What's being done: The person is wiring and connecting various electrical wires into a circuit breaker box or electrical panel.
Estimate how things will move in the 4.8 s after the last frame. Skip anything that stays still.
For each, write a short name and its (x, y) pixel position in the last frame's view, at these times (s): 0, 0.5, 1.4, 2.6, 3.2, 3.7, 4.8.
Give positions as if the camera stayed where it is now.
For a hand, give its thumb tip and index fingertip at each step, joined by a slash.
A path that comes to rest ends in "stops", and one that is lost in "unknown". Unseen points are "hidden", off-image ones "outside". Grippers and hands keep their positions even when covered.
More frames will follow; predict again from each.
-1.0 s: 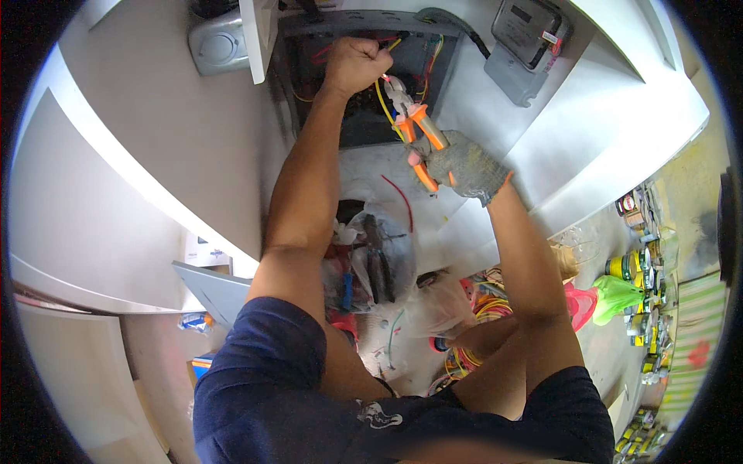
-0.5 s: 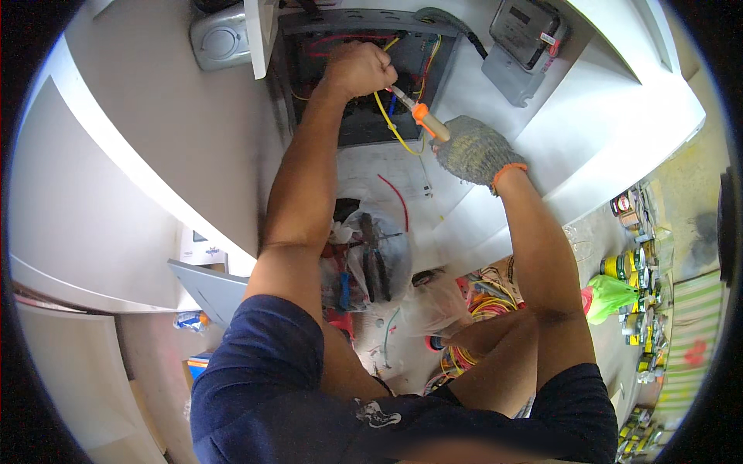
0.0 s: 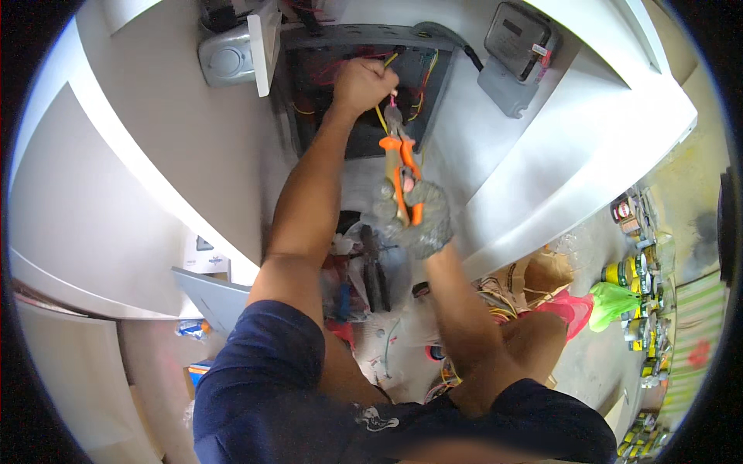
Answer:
orange-handled pliers: (401, 160) (397, 259) (396, 275) stops
long red wire: (354, 60) (384, 75) (343, 68) (357, 49) (352, 53) (359, 46) (359, 47)
left hand: (384, 68)/(376, 77) (382, 65)/(386, 69) (330, 59)/(307, 40) (338, 46)/(345, 42) (331, 36)/(339, 32) (340, 40)/(347, 44) (311, 44)/(312, 41)
right hand: (415, 197)/(397, 188) (397, 281)/(400, 275) (367, 71)/(375, 75) (369, 59)/(376, 62) (362, 74)/(360, 62) (367, 68)/(362, 63) (365, 58)/(361, 53)

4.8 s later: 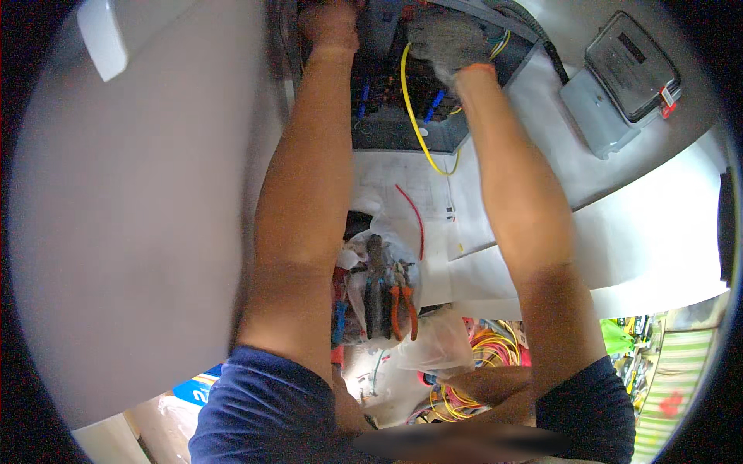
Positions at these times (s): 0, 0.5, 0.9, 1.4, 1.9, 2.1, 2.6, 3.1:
right hand: (414, 23)/(406, 18) (422, 23)/(417, 15) (420, 28)/(413, 16) (424, 24)/(407, 25) (425, 29)/(412, 9) (416, 36)/(402, 19) (415, 33)/(404, 25) (403, 50)/(429, 27)

